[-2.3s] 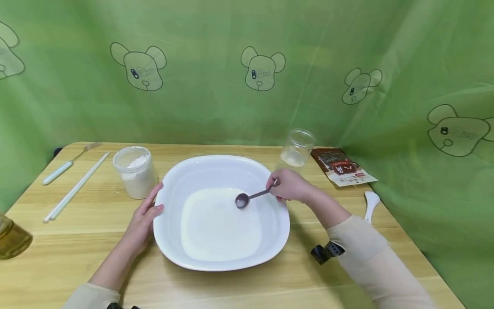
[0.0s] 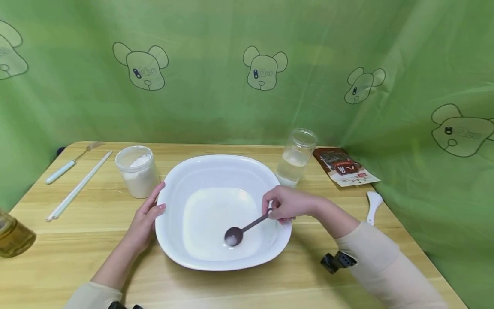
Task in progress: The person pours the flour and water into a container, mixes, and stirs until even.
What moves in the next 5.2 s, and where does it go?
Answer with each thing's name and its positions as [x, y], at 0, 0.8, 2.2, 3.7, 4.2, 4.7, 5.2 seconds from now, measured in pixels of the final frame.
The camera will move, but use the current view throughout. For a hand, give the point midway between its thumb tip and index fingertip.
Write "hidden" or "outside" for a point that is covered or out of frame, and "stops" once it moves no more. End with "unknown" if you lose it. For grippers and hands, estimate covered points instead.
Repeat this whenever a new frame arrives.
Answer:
dark brown long-handled spoon: [249, 226] [225, 194] [214, 214] [217, 224] [259, 206] [221, 192] [224, 231]
right hand: [279, 214] [251, 193] [245, 209] [249, 217] [285, 200] [250, 191] [256, 220]

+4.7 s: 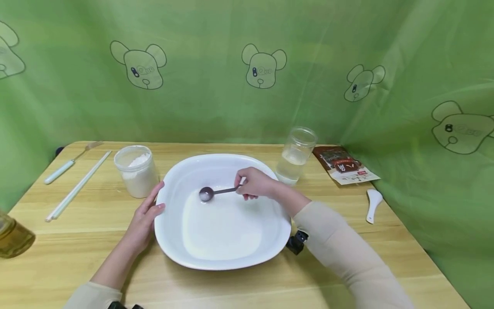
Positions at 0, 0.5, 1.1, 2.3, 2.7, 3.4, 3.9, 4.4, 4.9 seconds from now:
dark brown long-handled spoon: [221, 191] [224, 231] [260, 194] [257, 221] [253, 189] [215, 223] [261, 210] [237, 187] [213, 225]
right hand: [249, 191] [256, 219] [286, 189] [286, 208] [278, 185] [248, 214] [290, 202] [262, 186] [245, 215]

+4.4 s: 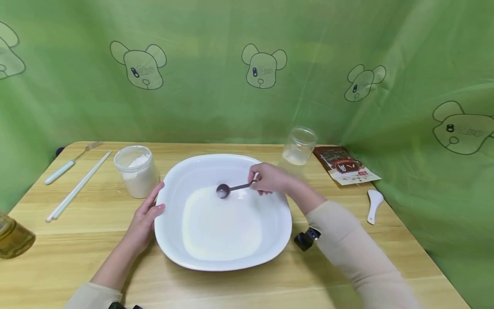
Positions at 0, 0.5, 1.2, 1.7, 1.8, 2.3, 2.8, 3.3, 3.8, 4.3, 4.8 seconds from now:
dark brown long-handled spoon: [237, 187] [213, 226] [257, 201] [217, 196] [213, 203] [252, 208] [234, 187] [221, 221] [262, 199] [218, 195] [245, 203]
right hand: [262, 186] [245, 216] [285, 194] [246, 194] [243, 200] [281, 200] [259, 187] [253, 212] [289, 195] [247, 193] [275, 198]

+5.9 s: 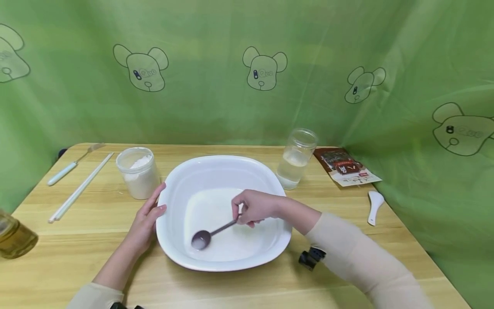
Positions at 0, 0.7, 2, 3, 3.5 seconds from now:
dark brown long-handled spoon: [218, 230] [255, 192] [268, 209] [308, 180] [326, 192]
right hand: [251, 220] [281, 189] [293, 205] [343, 189] [357, 202]

